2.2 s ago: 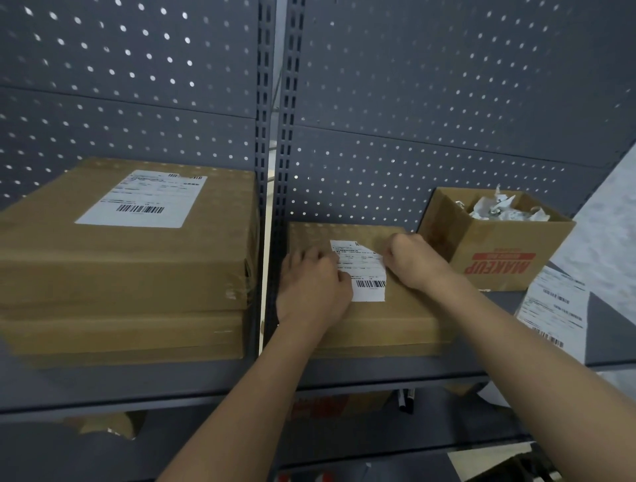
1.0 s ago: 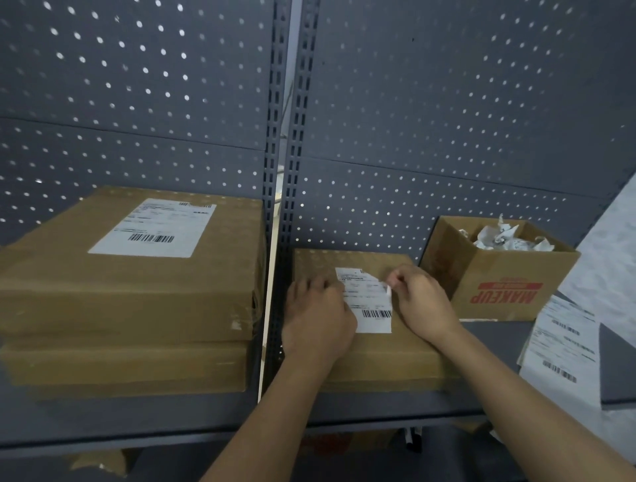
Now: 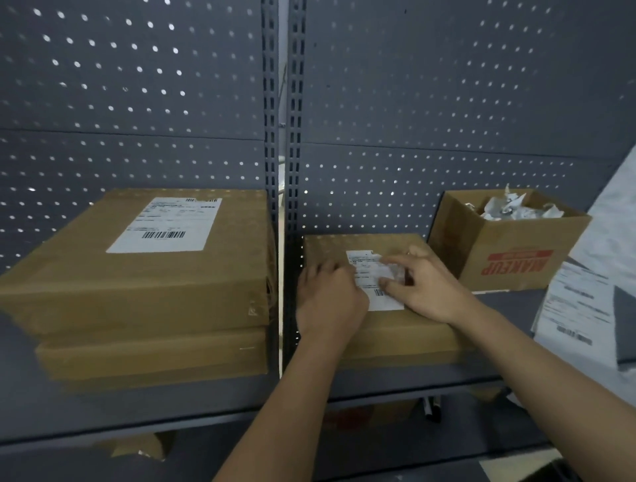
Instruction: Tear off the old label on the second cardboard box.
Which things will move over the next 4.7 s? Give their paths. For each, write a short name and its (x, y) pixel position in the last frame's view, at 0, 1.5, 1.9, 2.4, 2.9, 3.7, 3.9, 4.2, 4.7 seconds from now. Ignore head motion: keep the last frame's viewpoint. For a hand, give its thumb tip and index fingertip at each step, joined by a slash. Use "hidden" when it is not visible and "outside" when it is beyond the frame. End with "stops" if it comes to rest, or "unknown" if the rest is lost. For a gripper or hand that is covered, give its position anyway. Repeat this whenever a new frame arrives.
right hand: (380, 279)/(378, 258) (400, 260)/(417, 277) (400, 271)/(395, 274) (418, 281)/(398, 273) (421, 304)/(398, 300) (410, 298)/(398, 301) (407, 292)/(392, 295) (410, 289)/(389, 280) (397, 294)/(390, 297)

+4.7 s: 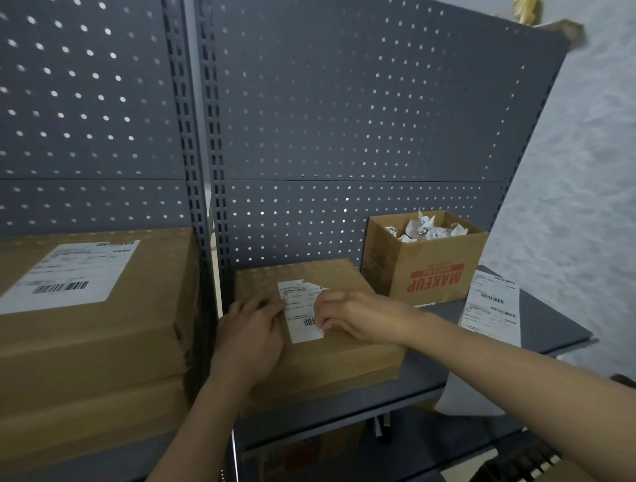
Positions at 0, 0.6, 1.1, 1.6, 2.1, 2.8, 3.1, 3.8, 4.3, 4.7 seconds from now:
torn white shipping label: (301, 310) (297, 309) (296, 309) (295, 308) (295, 306) (291, 302) (298, 300) (300, 295) (307, 285) (312, 278)
right hand: (324, 322)/(318, 325) (320, 320)/(303, 318) (315, 318)/(300, 317) (309, 309)/(307, 315) (306, 304)/(290, 302) (291, 303)/(302, 311) (300, 286)/(303, 298) (300, 287)/(300, 296) (313, 264)/(314, 275) (329, 256)/(329, 263)

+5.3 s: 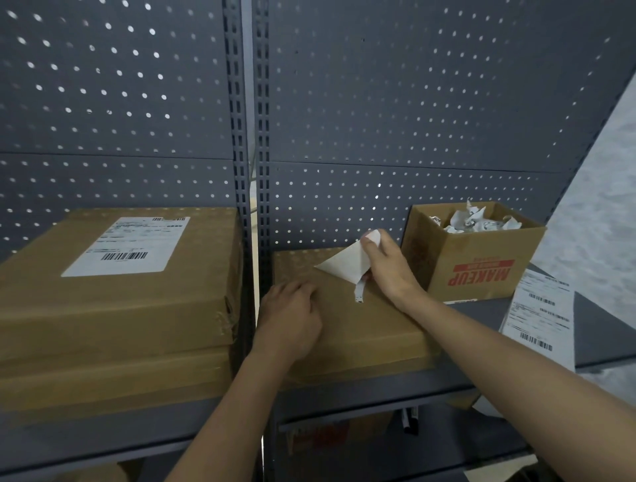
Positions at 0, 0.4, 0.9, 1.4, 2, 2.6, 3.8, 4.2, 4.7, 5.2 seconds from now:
torn white shipping label: (350, 261) (338, 265) (339, 264) (358, 254) (384, 241) (375, 271) (368, 272) (365, 270) (370, 264) (363, 276)
right hand: (364, 236)/(358, 239) (326, 271)/(339, 262) (340, 257)/(350, 269) (363, 242)/(367, 252) (390, 236)/(380, 236) (374, 269)/(364, 269) (379, 272)/(375, 276) (374, 269)/(374, 270) (381, 269)/(379, 276) (372, 273)/(364, 274)

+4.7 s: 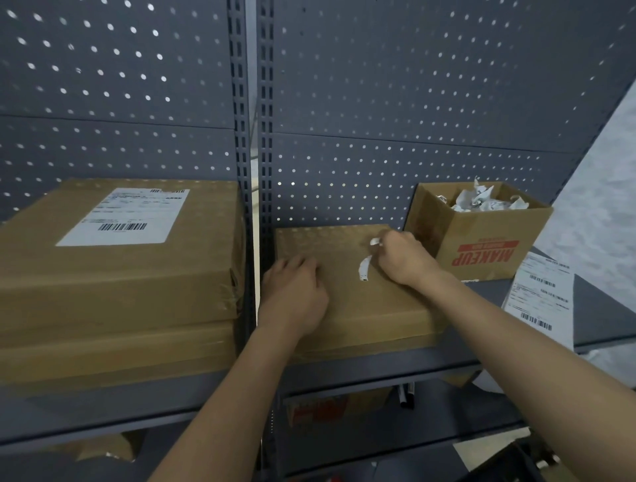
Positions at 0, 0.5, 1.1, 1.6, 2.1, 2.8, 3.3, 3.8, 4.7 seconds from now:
torn white shipping label: (375, 242) (367, 254) (367, 255) (368, 255) (375, 246) (377, 246) (380, 245) (376, 256) (394, 241)
right hand: (386, 247)/(383, 254) (376, 251)/(368, 252) (378, 251)/(367, 250) (381, 252)/(370, 251) (370, 249)/(375, 260) (370, 248)/(376, 258) (372, 244)/(369, 247) (363, 256)/(358, 257) (369, 242)/(391, 248)

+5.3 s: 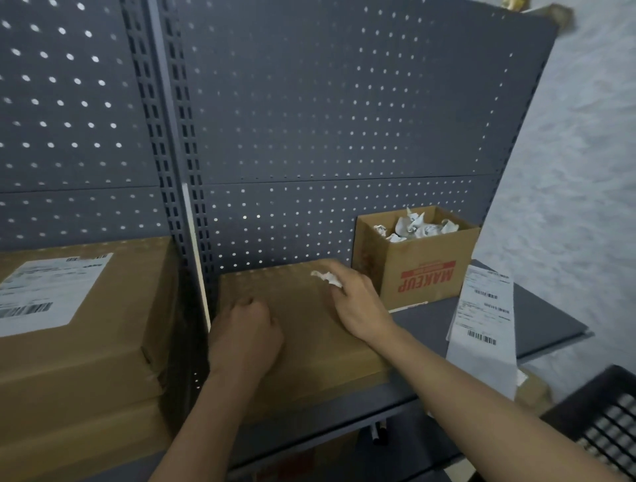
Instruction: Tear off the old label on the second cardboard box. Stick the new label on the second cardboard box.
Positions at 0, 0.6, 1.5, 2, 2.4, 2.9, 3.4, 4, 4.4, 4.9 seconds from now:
torn white shipping label: (329, 278) (396, 242) (401, 225) stops
intact white shipping label: (484, 324) (484, 324) (484, 324) (484, 324) (484, 324) (476, 319) (479, 306) (490, 313) (494, 314) (495, 308)
long white label backing strip: (482, 354) (482, 354) (482, 354) (482, 354) (482, 354) (482, 358) (479, 357) (496, 358) (494, 355) (492, 350)
left hand: (264, 310)/(263, 320) (328, 287)/(318, 288) (396, 265)/(389, 277) (419, 279)/(414, 291) (467, 323)/(447, 324) (465, 341)/(450, 339) (470, 328)/(462, 317) (484, 327)/(484, 327) (483, 331)/(487, 333) (485, 331)/(496, 326)
right hand: (332, 284)/(314, 261) (397, 240)/(382, 239) (401, 223)/(396, 221) (406, 222)/(397, 221) (449, 214)/(436, 208) (468, 322)/(465, 322) (470, 319)/(465, 320) (486, 327)/(481, 320) (490, 332)/(481, 322) (492, 329)/(483, 325)

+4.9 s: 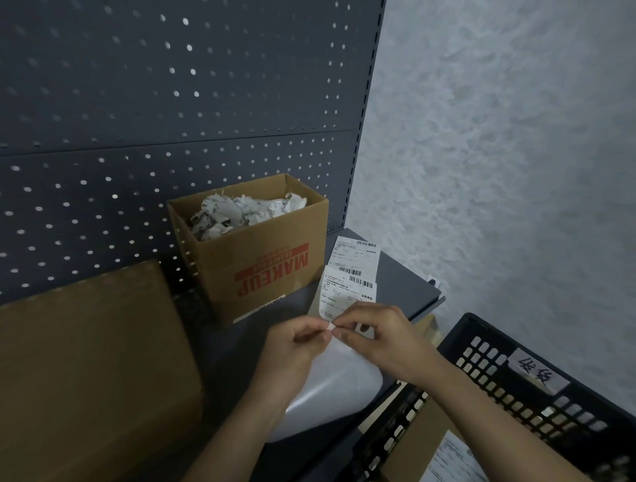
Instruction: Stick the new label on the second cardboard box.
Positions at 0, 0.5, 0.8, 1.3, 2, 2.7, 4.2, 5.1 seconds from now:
intact white shipping label: (346, 297) (345, 297) (343, 302) (351, 299) (383, 292) (410, 268) (299, 266) (21, 329)
long white label backing strip: (336, 355) (340, 349) (340, 349) (348, 339) (344, 351) (341, 358) (308, 383) (308, 383)
left hand: (328, 335)/(338, 327) (334, 330)/(343, 326) (329, 331)/(336, 321) (321, 330)/(330, 307) (311, 344)/(303, 363) (303, 348)/(299, 365) (267, 280)/(283, 273) outside
right hand: (335, 331)/(328, 325) (341, 324)/(332, 326) (347, 316)/(343, 325) (371, 291)/(368, 303) (413, 267)/(413, 283) (462, 241)/(464, 262) (292, 339)/(295, 313) (89, 297)/(84, 300)

